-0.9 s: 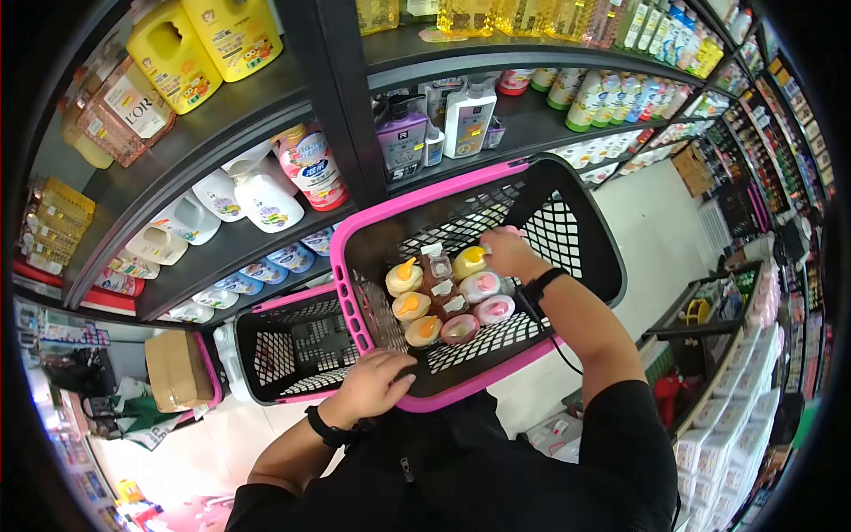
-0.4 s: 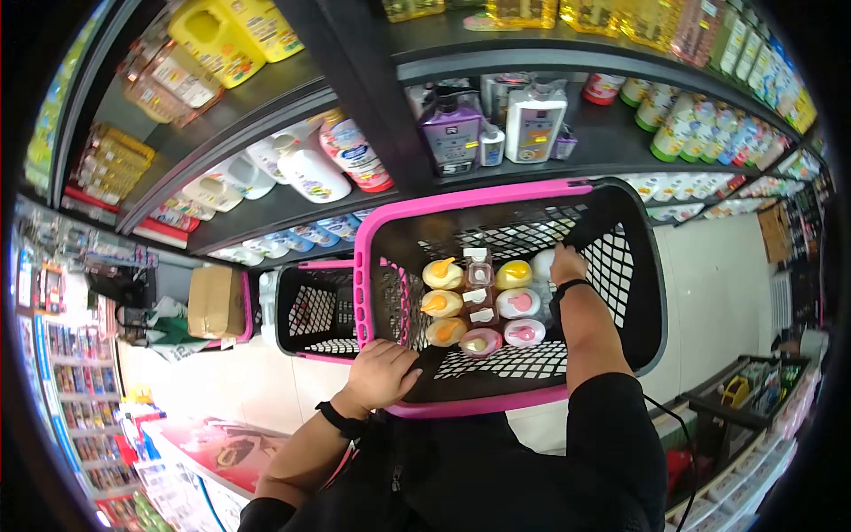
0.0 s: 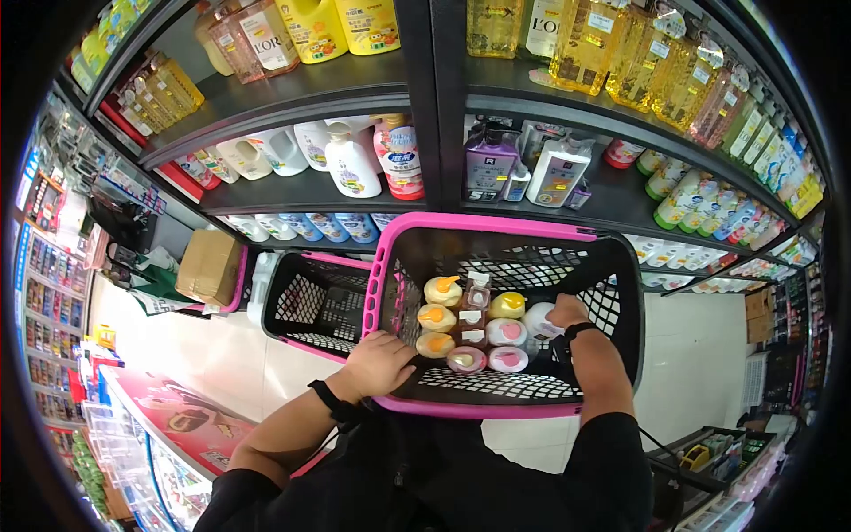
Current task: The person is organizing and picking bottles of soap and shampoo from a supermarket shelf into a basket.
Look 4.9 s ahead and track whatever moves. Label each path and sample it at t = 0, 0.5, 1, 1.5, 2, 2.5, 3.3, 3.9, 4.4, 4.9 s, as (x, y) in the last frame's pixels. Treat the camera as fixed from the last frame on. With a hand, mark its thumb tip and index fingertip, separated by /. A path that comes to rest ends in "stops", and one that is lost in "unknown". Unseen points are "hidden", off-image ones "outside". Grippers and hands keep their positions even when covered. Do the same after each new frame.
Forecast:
white bottle with pink pump: (541, 319) (503, 334) (287, 321) (244, 235) (270, 202) (274, 169) (305, 164) stops
left hand: (411, 371)/(411, 355) (463, 367)/(473, 305) (315, 367)/(320, 286) (260, 277)/(258, 223) (281, 226)/(270, 186) (286, 198)/(280, 160) (302, 187)/(305, 162) (319, 251)/(316, 235) (300, 346)/(298, 349) (294, 425)/(290, 431)
right hand: (553, 313)/(560, 307) (548, 339)/(571, 326) (288, 312)/(317, 290) (260, 235)/(276, 190) (278, 226)/(295, 184) (282, 185)/(297, 157) (319, 292)/(322, 269) (364, 342)/(380, 342) (505, 302)/(521, 287) (505, 305)/(518, 294)

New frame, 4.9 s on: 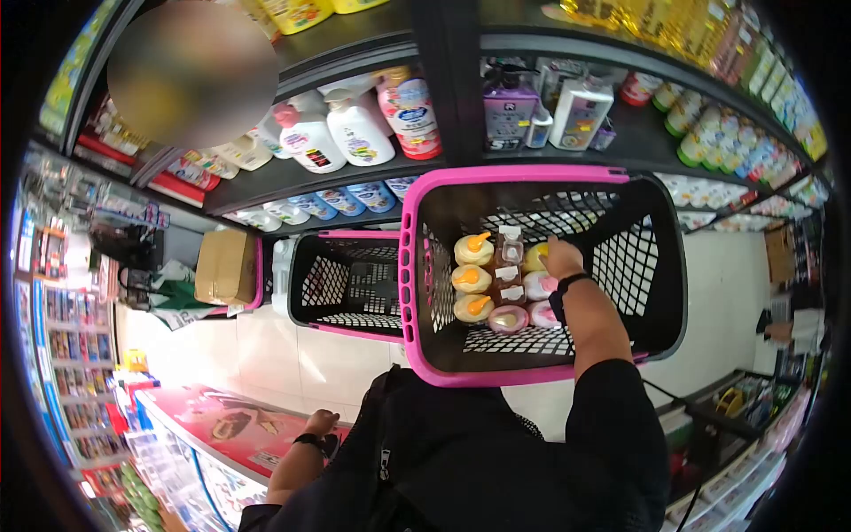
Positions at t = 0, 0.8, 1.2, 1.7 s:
pale yellow bottle with yellow pump and green label: (537, 257) (542, 255) (474, 337) (344, 309)
left hand: (339, 413)/(335, 421) (431, 330)/(424, 285) (472, 373)/(461, 295) (349, 355)/(330, 282)
right hand: (541, 258)/(552, 244) (575, 244)/(599, 229) (488, 306)/(508, 282) (347, 339)/(353, 262)

